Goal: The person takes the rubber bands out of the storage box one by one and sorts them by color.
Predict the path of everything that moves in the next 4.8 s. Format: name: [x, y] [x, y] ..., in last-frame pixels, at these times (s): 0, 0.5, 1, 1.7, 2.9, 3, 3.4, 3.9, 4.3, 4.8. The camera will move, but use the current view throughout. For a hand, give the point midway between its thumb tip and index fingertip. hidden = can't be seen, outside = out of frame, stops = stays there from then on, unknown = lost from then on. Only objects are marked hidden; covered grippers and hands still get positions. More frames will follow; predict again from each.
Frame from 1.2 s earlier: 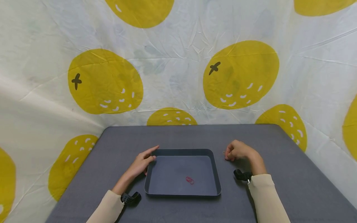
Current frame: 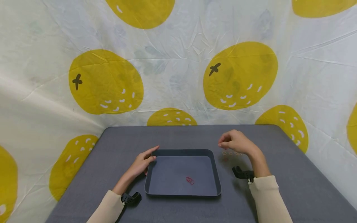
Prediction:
red rubber band: [189, 178] [189, 178] [189, 178] [189, 178] [189, 178] [189, 178] [189, 178] [189, 178] [188, 176] [189, 171]
red rubber band: [190, 180] [190, 180] [190, 180] [190, 180] [190, 180] [190, 180] [190, 180] [190, 180] [189, 178] [189, 172]
right hand: [223, 147] [209, 154] [195, 175] [192, 168] [189, 175] [190, 175] [190, 175] [191, 176] [194, 176] [193, 171]

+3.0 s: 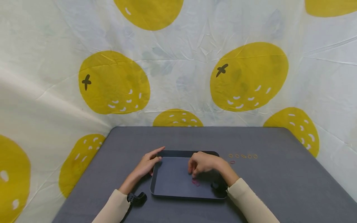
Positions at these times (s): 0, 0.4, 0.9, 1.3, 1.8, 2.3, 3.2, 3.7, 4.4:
red rubber band: [194, 181] [194, 181] [194, 181] [194, 178] [195, 173] [196, 163] [199, 156] [198, 161] [204, 154]
red rubber band: [195, 182] [195, 182] [195, 182] [195, 179] [195, 173] [197, 164] [199, 157] [197, 163] [192, 169]
right hand: [196, 177] [196, 177] [197, 178] [200, 178] [199, 173] [200, 164] [204, 159] [203, 163] [208, 157]

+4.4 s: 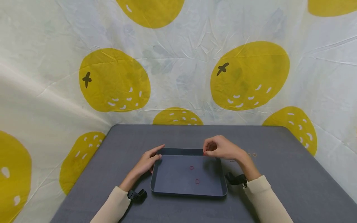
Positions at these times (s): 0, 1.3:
red rubber band: [204, 153] [244, 155]
right hand: [208, 155] [249, 158]

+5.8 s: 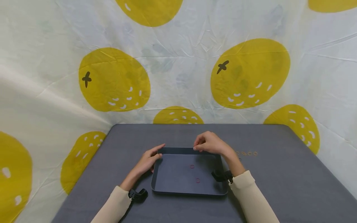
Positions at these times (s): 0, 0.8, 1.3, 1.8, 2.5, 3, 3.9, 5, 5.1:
red rubber band: [192, 166] [192, 166] [192, 166] [192, 166] [193, 167] [193, 164] [195, 159] [200, 155] [203, 155]
right hand: [198, 150] [196, 162] [198, 167] [198, 166] [197, 168] [197, 165] [198, 159] [204, 156] [207, 156]

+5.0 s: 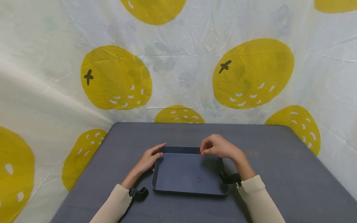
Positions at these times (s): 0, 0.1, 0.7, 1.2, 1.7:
red rubber band: [201, 154] [205, 154] [231, 156] [241, 158] [248, 158]
right hand: [206, 155] [209, 155] [236, 158] [246, 159] [251, 160]

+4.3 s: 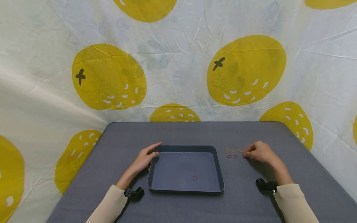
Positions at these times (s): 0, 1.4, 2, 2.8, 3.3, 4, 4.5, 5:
right hand: [249, 157] [224, 148] [199, 152] [193, 171] [196, 179] [197, 177] [198, 175] [198, 172]

